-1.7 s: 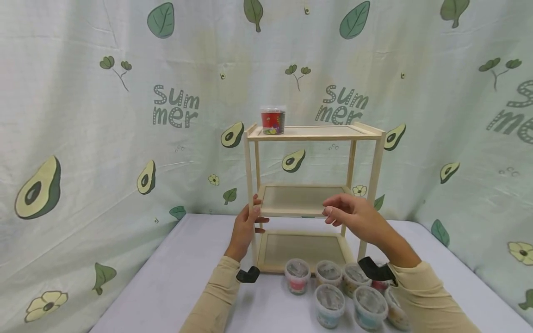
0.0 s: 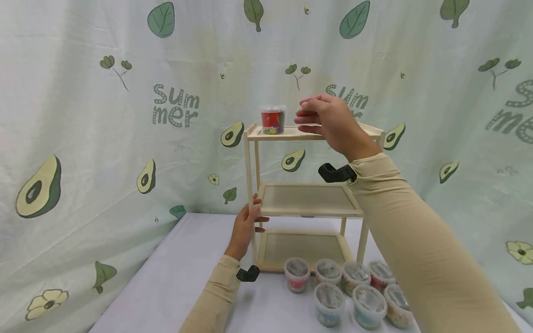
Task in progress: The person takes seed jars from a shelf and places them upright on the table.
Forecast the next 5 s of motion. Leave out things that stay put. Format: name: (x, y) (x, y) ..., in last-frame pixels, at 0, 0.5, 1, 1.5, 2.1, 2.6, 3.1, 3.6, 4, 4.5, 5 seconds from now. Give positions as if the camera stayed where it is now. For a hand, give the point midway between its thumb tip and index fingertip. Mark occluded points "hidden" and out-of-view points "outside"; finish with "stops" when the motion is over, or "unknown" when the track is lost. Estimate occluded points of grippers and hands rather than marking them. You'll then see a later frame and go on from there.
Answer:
clear seed jar with red label: (273, 119) (273, 119) (273, 119) (271, 121) (273, 120) (274, 121) (276, 119) (277, 114) (277, 111) (284, 103) (294, 138)
right hand: (304, 103) (288, 102) (277, 108) (278, 106) (273, 113) (275, 113) (277, 111) (278, 105) (279, 101) (289, 93) (302, 125)

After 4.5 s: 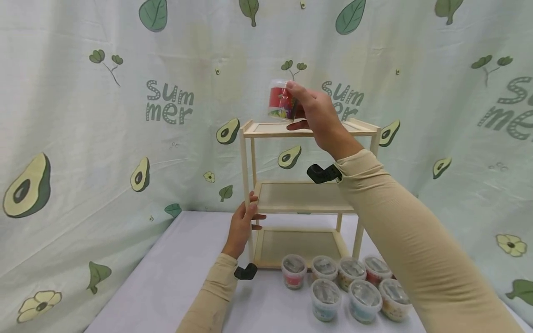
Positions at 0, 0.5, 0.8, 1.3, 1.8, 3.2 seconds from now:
clear seed jar with red label: (282, 100) (292, 135) (294, 166) (297, 202) (297, 244) (287, 291)
right hand: (287, 89) (300, 122) (303, 154) (304, 192) (301, 231) (284, 289)

